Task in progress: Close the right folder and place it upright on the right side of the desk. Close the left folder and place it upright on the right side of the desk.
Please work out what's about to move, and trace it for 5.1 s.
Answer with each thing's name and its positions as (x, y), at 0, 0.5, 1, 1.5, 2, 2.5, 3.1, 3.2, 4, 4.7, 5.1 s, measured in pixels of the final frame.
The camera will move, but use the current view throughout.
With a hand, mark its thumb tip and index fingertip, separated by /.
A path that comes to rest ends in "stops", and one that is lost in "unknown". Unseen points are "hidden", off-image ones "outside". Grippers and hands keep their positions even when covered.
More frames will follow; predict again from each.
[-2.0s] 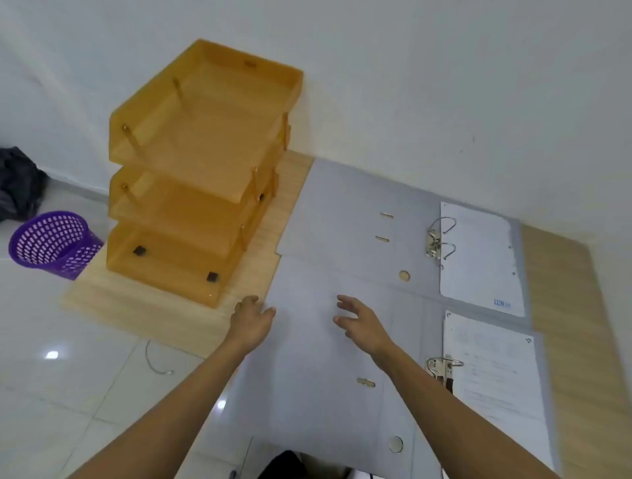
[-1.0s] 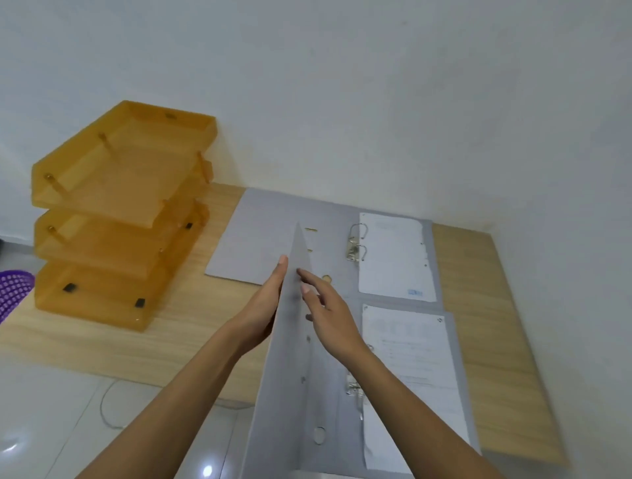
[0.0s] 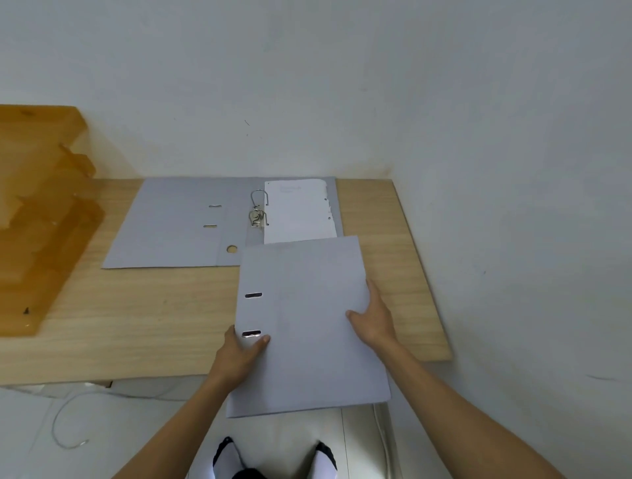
grey lever arch folder: (306, 326) (305, 330) (317, 330) (354, 275) (403, 221) (420, 204) (428, 182) (426, 180) (419, 170) (421, 179) (421, 179)
left hand: (266, 337)/(241, 324) (274, 348)/(248, 334) (263, 295)/(282, 314) (352, 262)/(362, 259) (402, 254)/(391, 196) (421, 240)/(405, 191) (429, 212)/(417, 168) (428, 211)/(416, 167) (422, 200)/(411, 169) (347, 208)/(347, 206) (226, 232)/(227, 232)
right hand: (350, 312)/(370, 280) (331, 350)/(342, 321) (333, 320)/(344, 309) (364, 249)/(365, 241) (397, 221)/(420, 189) (431, 226)/(440, 205) (447, 214)/(444, 205) (445, 215)/(443, 203) (432, 203)/(438, 189) (364, 208)/(361, 205) (271, 231)/(269, 231)

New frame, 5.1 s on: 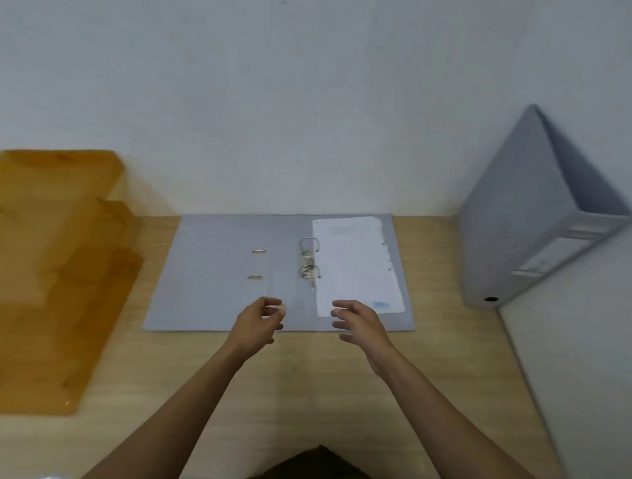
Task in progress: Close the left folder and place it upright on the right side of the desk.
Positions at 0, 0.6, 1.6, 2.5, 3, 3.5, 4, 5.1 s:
grey lever arch folder: (283, 273) (283, 273) (305, 265) (350, 293) (350, 302) (358, 308) (377, 280) (465, 256)
left hand: (283, 309)/(281, 303) (165, 314)/(149, 307) (210, 218)/(237, 221) (312, 315)/(290, 298) (322, 334)/(294, 307) (315, 293)/(339, 315) (402, 291)/(401, 289) (483, 323)/(465, 267)
right hand: (336, 310)/(331, 305) (252, 301)/(256, 292) (226, 226)/(226, 219) (394, 301)/(411, 267) (378, 334)/(389, 310) (381, 304)/(385, 296) (408, 264)/(403, 252) (506, 305)/(502, 278)

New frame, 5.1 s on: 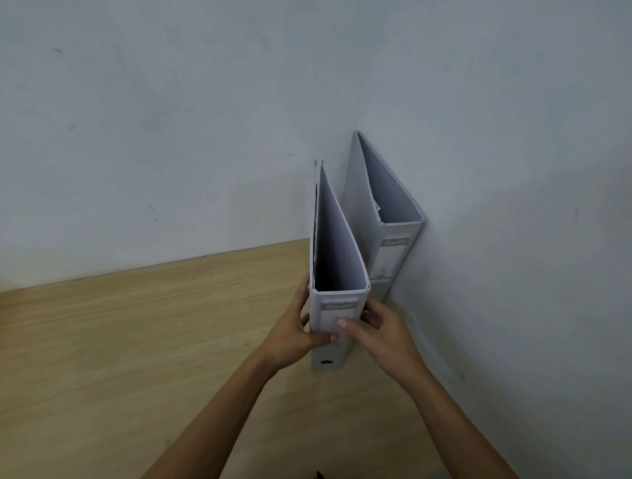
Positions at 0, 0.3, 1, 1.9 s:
grey lever arch folder: (336, 272) (354, 261) (348, 232) (347, 229)
left hand: (335, 340)/(319, 286) (363, 325)/(331, 266) (352, 285)/(332, 245) (349, 285)/(327, 250)
right hand: (338, 321)/(342, 292) (364, 307)/(368, 287) (364, 270)/(371, 273) (368, 270)/(370, 273)

